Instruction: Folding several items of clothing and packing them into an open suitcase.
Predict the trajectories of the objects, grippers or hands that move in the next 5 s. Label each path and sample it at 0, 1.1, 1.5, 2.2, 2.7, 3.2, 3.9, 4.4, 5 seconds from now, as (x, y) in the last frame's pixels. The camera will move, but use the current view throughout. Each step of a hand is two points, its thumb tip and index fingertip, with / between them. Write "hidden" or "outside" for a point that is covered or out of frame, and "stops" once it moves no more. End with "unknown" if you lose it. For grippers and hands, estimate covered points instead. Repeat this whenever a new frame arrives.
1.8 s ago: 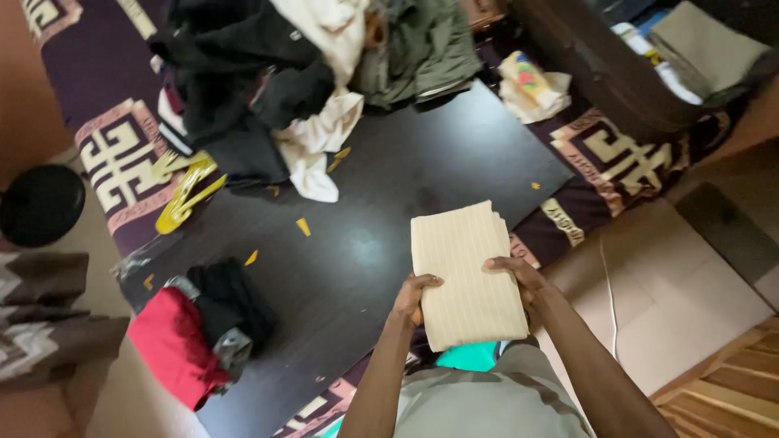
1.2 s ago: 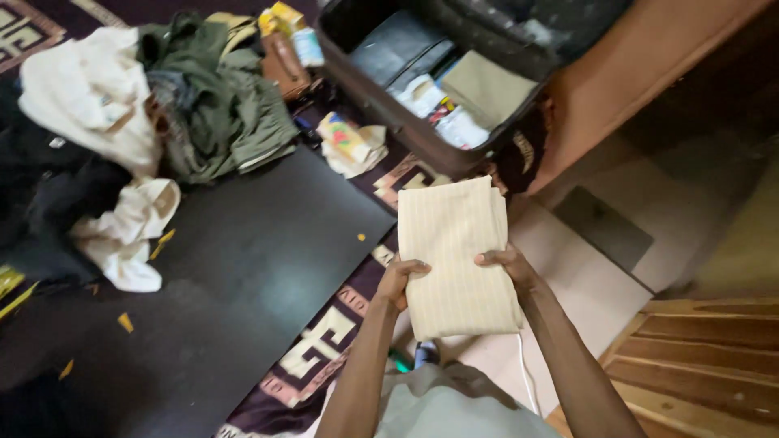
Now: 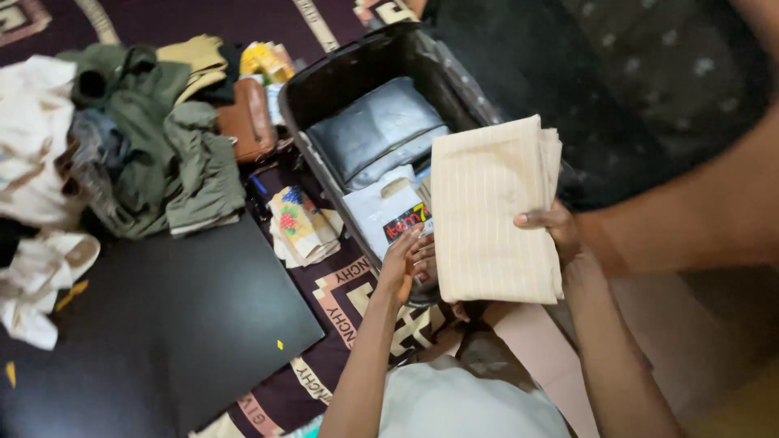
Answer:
folded cream striped cloth: (495, 213) (414, 220) (416, 213) (411, 219) (408, 216) (415, 213) (420, 222) stops
left hand: (416, 230)/(424, 222) (429, 236)/(399, 225) (433, 240)/(405, 228) (458, 249)/(412, 226) (451, 248)/(432, 244) (458, 251)/(408, 215) (463, 269)/(410, 228) (466, 250)/(411, 226) (451, 264)/(408, 245)
right hand: (519, 219)/(501, 188) (425, 219)/(419, 208) (436, 230)/(421, 195) (436, 223)/(445, 211) (401, 204)/(390, 175) (415, 216)/(409, 179) (391, 220)/(381, 191) (386, 206)/(377, 188) (379, 209)/(375, 191)

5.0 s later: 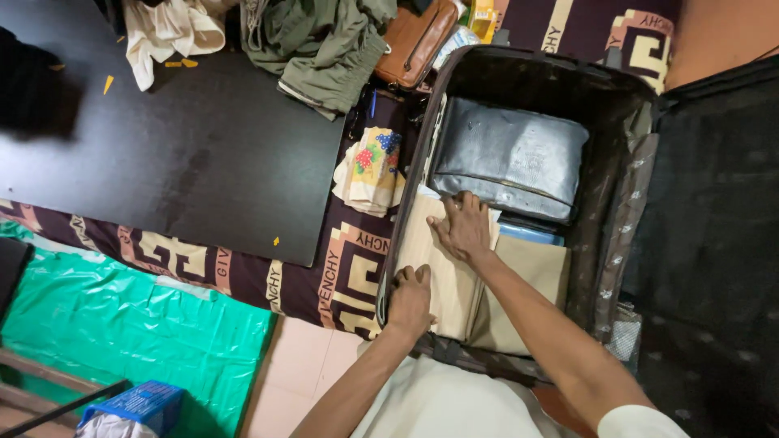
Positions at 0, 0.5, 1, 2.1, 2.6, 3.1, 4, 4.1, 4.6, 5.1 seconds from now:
folded cream striped cloth: (444, 265) (439, 272) (446, 277) (456, 271) (441, 256) (439, 248) (435, 234) (435, 234) (435, 234) hidden
left hand: (432, 320)/(417, 272) (441, 229)/(442, 209) (447, 260)/(451, 206) (454, 252)/(469, 204) (407, 296)/(407, 289) (406, 289)/(405, 283) (167, 339)/(171, 323) (111, 352)/(118, 332) outside outside
right hand: (429, 218)/(444, 197) (455, 226)/(464, 198) (453, 233)/(469, 208) (454, 276)/(463, 256) (450, 321)/(451, 301) (448, 319)/(451, 298) (199, 331)/(203, 318) (135, 345)/(133, 327) outside outside

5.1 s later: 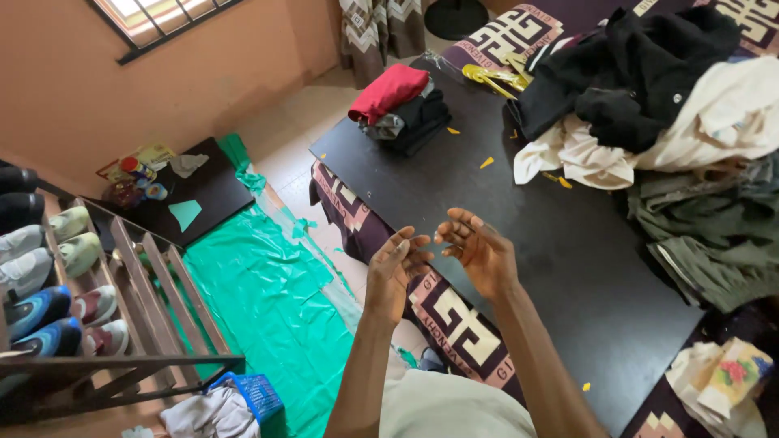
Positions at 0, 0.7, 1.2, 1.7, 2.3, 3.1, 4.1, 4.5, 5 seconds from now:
folded red garment: (388, 92) (388, 92) (400, 99) (408, 104) (484, 108) (468, 139) stops
folded grey and black garment: (386, 125) (386, 125) (386, 125) (386, 125) (386, 125) (429, 135) (483, 209) stops
left hand: (404, 242)/(411, 231) (367, 112)/(369, 108) (386, 111)/(381, 113) (402, 119)/(407, 117) (396, 110)/(393, 107) (420, 144)/(425, 145) (407, 132)/(410, 129) (382, 128)/(373, 122) (392, 127)/(383, 132)
right hand: (479, 218)/(453, 213) (409, 117)/(405, 118) (404, 105)/(424, 119) (409, 112)/(415, 124) (483, 125)/(502, 130) (440, 165)/(445, 159) (450, 186)/(467, 182) (415, 145)/(432, 156) (417, 141)/(426, 157)

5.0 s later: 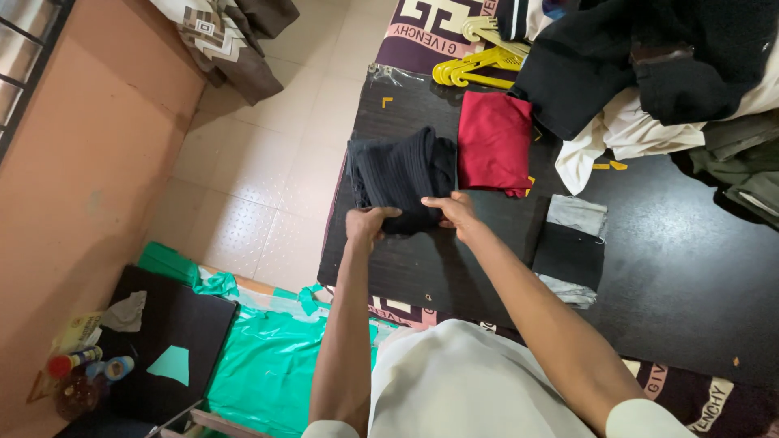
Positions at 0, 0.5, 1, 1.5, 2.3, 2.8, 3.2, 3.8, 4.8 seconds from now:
folded black ribbed garment: (403, 180) (421, 199) (498, 136) (510, 104) stops
folded dark jeans: (355, 170) (355, 170) (355, 170) (401, 189) (446, 235) (456, 238) (502, 272) (635, 360) outside
left hand: (393, 211)/(379, 216) (417, 229)/(419, 220) (430, 195)/(412, 184) (366, 203)/(342, 195) (465, 277)/(473, 293) (417, 236)/(398, 224) (456, 266)/(461, 258) (566, 313)/(572, 310) outside
right hand: (425, 201)/(439, 204) (446, 210)/(445, 210) (522, 154)/(523, 133) (454, 211)/(463, 213) (466, 251)/(484, 253) (475, 250)/(475, 248) (519, 292)/(527, 265) (666, 382)/(634, 349) outside

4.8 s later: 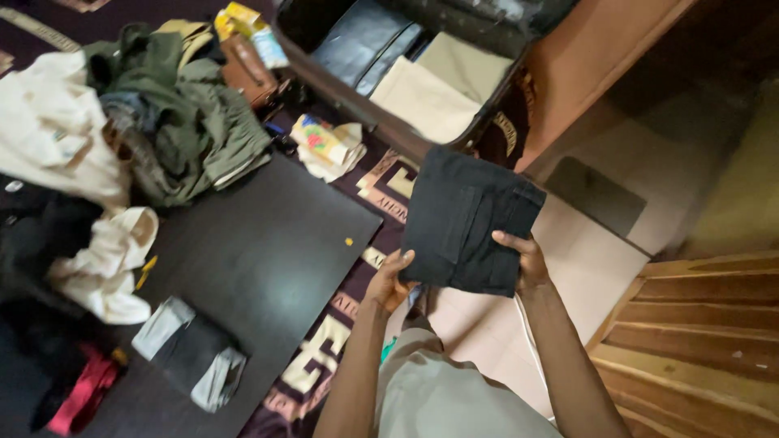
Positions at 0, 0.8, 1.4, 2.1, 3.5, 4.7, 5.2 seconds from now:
folded dark jeans: (470, 223) (493, 79) (400, 10) (384, 67) (388, 58) (400, 61) (379, 74)
left hand: (412, 253)/(422, 246) (461, 112)/(441, 104) (430, 92)/(414, 96) (421, 101)/(411, 108) (420, 112)/(411, 114) stops
right hand: (495, 236)/(486, 211) (522, 90)/(505, 88) (423, 31)/(410, 26) (404, 93)/(406, 92) (387, 93)/(383, 105) (399, 81)/(412, 62) (400, 70)/(401, 37)

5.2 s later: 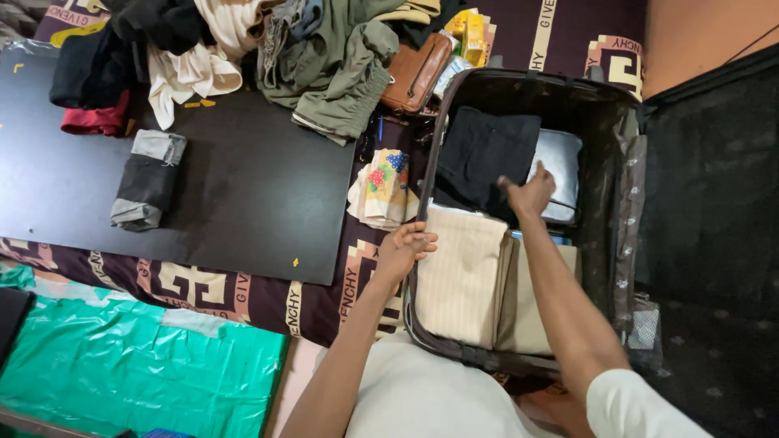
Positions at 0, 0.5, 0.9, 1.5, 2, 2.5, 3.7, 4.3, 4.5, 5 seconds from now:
folded grey and black garment: (147, 180) (147, 180) (147, 180) (147, 180) (147, 180) (147, 180) (254, 235) (379, 239) (430, 255) (504, 247)
folded dark jeans: (487, 161) (478, 162) (478, 161) (470, 166) (492, 167) stops
left hand: (425, 238)/(423, 227) (424, 239)/(423, 229) (422, 244)/(421, 233) (420, 250)/(420, 238) (375, 245)/(378, 234) (207, 240)/(208, 235) (243, 254)/(251, 232) (366, 234)/(373, 222) (415, 254)/(421, 241) (499, 246)/(490, 226)
right hand: (503, 180)/(542, 162) (487, 196)/(520, 156) (447, 173)/(469, 134) (457, 166)/(489, 127) (447, 162)/(464, 139) (236, 215)/(239, 211) (269, 252)/(272, 239) (388, 249)/(394, 238) (438, 268)/(442, 253) (521, 290)/(521, 275)

